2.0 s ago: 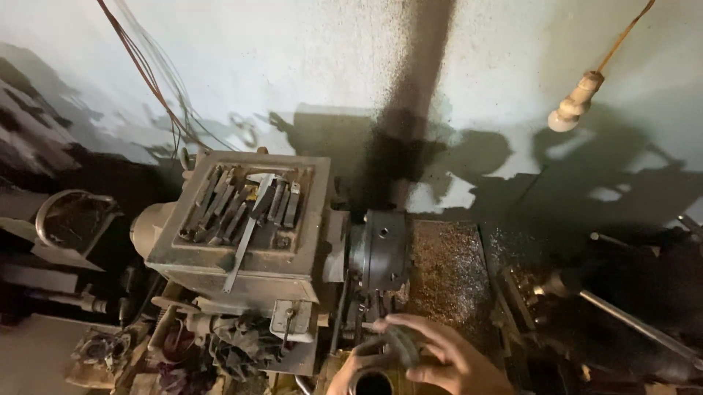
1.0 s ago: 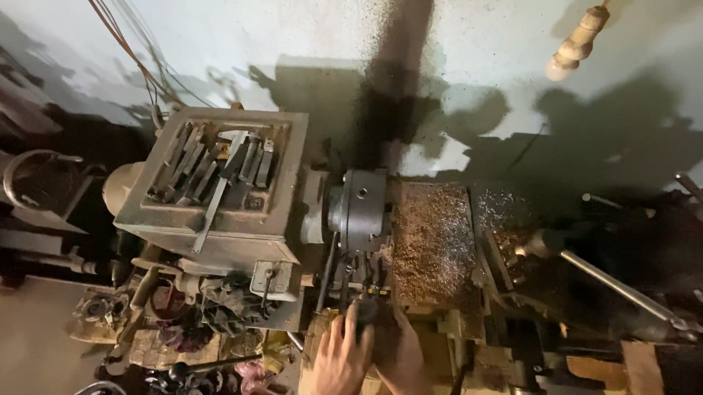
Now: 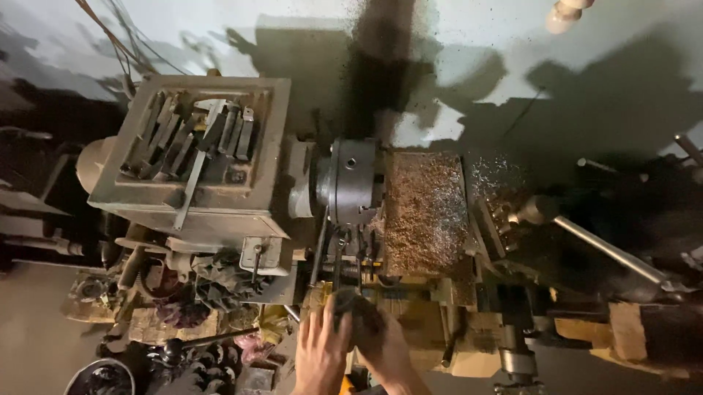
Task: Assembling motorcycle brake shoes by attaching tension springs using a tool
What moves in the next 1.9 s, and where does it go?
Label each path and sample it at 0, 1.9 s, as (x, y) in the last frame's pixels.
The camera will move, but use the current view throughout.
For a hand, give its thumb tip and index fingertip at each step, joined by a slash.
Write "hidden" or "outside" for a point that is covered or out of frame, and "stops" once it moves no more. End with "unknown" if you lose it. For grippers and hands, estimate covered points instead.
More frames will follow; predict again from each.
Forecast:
dark round metal clutch part: (356, 312) (383, 327)
right hand: (350, 331)/(350, 310) (394, 344)/(378, 319)

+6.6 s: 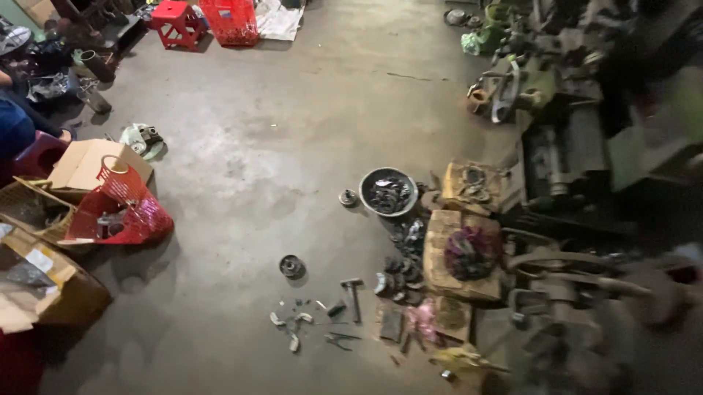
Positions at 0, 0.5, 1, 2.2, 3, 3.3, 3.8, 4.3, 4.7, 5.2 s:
curved brake shoe: (305, 317) (305, 317) (305, 317) (305, 317) (305, 317) (305, 317) (305, 317) (305, 317) (307, 292) (299, 290)

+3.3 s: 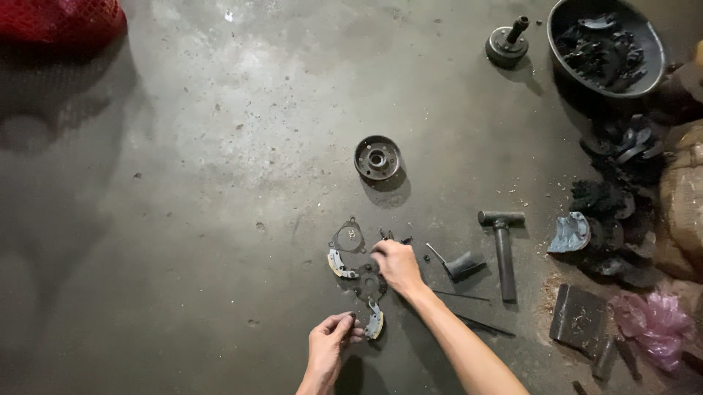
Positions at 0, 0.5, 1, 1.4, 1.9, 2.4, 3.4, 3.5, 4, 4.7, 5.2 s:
curved brake shoe: (337, 266) (337, 266) (337, 266) (337, 266) (337, 266) (351, 272) (349, 274) (349, 273) (354, 278) hidden hidden
curved brake shoe: (397, 317) (397, 317) (397, 317) (397, 279) (391, 274) (387, 276) (383, 287) (380, 284) (385, 287) hidden hidden
curved brake shoe: (375, 321) (375, 321) (375, 321) (375, 321) (375, 321) (375, 321) (363, 314) (362, 314) (367, 317) hidden hidden
dark shoe backing plate: (370, 285) (370, 285) (370, 285) (370, 285) (370, 285) (370, 285) (369, 296) (367, 294) (374, 296) (367, 293) (355, 303)
left hand: (347, 319)/(354, 317) (347, 307)/(353, 308) (345, 308)/(351, 308) (355, 307)/(358, 298) (360, 302)/(358, 296) (344, 284)/(350, 263) (357, 323)/(337, 269) (358, 321)/(338, 267) (368, 323)/(344, 273) (362, 318)/(339, 271) (384, 334)/(368, 266)
right hand: (375, 256)/(374, 251) (359, 312)/(352, 301) (388, 295)/(389, 285) (383, 299)/(384, 297) (400, 283)/(394, 269) (395, 283)/(392, 260) (391, 284)/(388, 290) (385, 288)/(391, 291) (392, 287)/(395, 297) (363, 312)/(367, 258) (378, 321)/(369, 268)

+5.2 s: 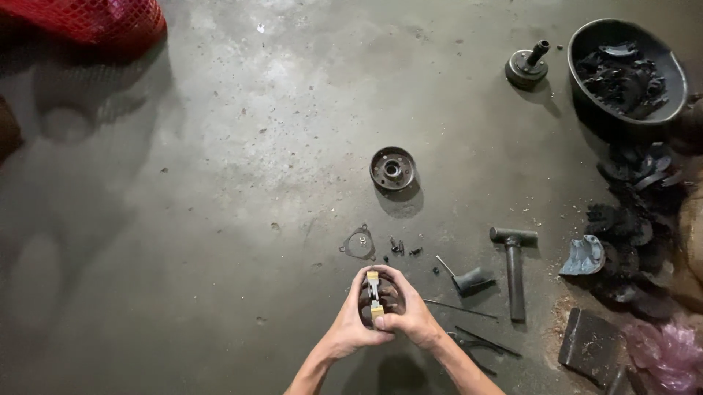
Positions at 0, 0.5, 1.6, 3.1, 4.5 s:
dark shoe backing plate: (377, 297) (379, 309) (378, 316) (378, 295) (375, 292)
small black tension spring: (415, 251) (415, 251) (415, 251) hidden (393, 287)
left hand: (387, 336)/(373, 267) (385, 342)/(387, 280) (390, 349)/(385, 278) (364, 320)/(368, 285) (379, 309)/(376, 308)
right hand: (381, 323)/(374, 269) (402, 279)/(375, 294) (405, 279)/(373, 274) (415, 253)/(408, 246) (385, 303)/(396, 275)

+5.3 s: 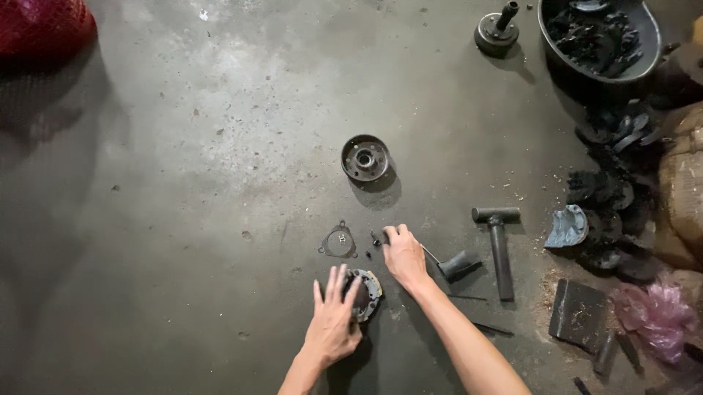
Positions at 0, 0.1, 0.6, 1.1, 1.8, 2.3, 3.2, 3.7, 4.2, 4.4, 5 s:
dark shoe backing plate: (358, 295) (355, 295) (355, 280) (351, 283) (356, 307) (355, 302) (349, 291) (351, 296) (366, 296) stops
thin metal spring hook tool: (461, 297) (461, 297) (461, 297) (461, 297) (461, 297) (461, 297) (461, 297) (430, 296) (382, 290) (364, 289) (342, 301)
small black tension spring: (387, 236) (392, 240) (367, 281) hidden hidden hidden hidden hidden hidden hidden hidden
small black tension spring: (375, 238) (375, 238) (375, 238) (375, 238) (375, 238) (389, 227) hidden hidden hidden hidden hidden
left hand: (351, 326)/(356, 278) (352, 313)/(343, 279) (361, 295)/(361, 286) (361, 299)/(357, 295) (373, 327)/(345, 290) (350, 319)/(346, 312) (355, 305)/(350, 303) (358, 322)/(337, 275) (350, 300)/(337, 273) (356, 303)/(346, 274) (352, 300)/(347, 283)
right hand: (386, 246)/(387, 230) (399, 250)/(397, 233) (378, 288)/(371, 285) (380, 275)/(376, 267) (378, 258)/(385, 265) (386, 229)/(393, 230) (396, 278)/(397, 275) (424, 293)/(424, 294) (382, 293)/(388, 291) (376, 293)/(380, 292) (372, 312)/(368, 305)

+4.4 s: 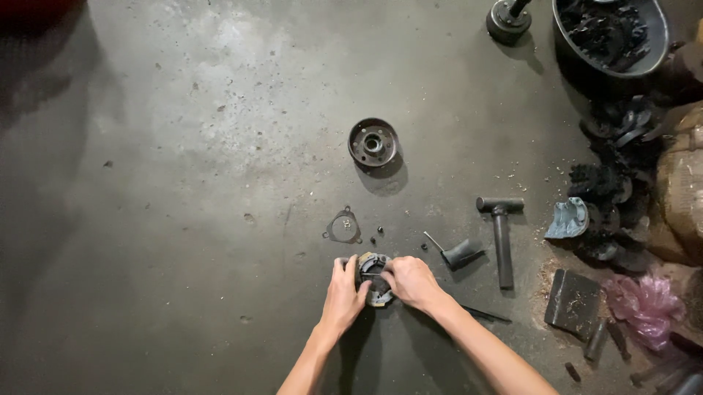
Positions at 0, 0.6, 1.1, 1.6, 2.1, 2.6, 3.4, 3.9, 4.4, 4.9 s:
thin metal spring hook tool: (395, 274) (371, 285) (371, 285) hidden hidden hidden (399, 271) (391, 276) (392, 270) hidden
left hand: (366, 284)/(356, 256) (361, 282)/(357, 264) (369, 285)/(360, 270) (361, 279)/(356, 272) (358, 277)/(356, 270) (368, 285)/(358, 275) (371, 292)/(355, 267) (376, 285)/(365, 264) (374, 283)/(365, 261) (365, 282)/(359, 273)
right hand: (386, 275)/(390, 274) (381, 294)/(377, 286) (378, 293)/(373, 288) (363, 274)/(368, 279) (343, 266)/(350, 272) (383, 248)/(388, 252) (394, 279)/(396, 275) (389, 291)/(384, 292) (387, 290)/(382, 291) (360, 282)/(376, 284)

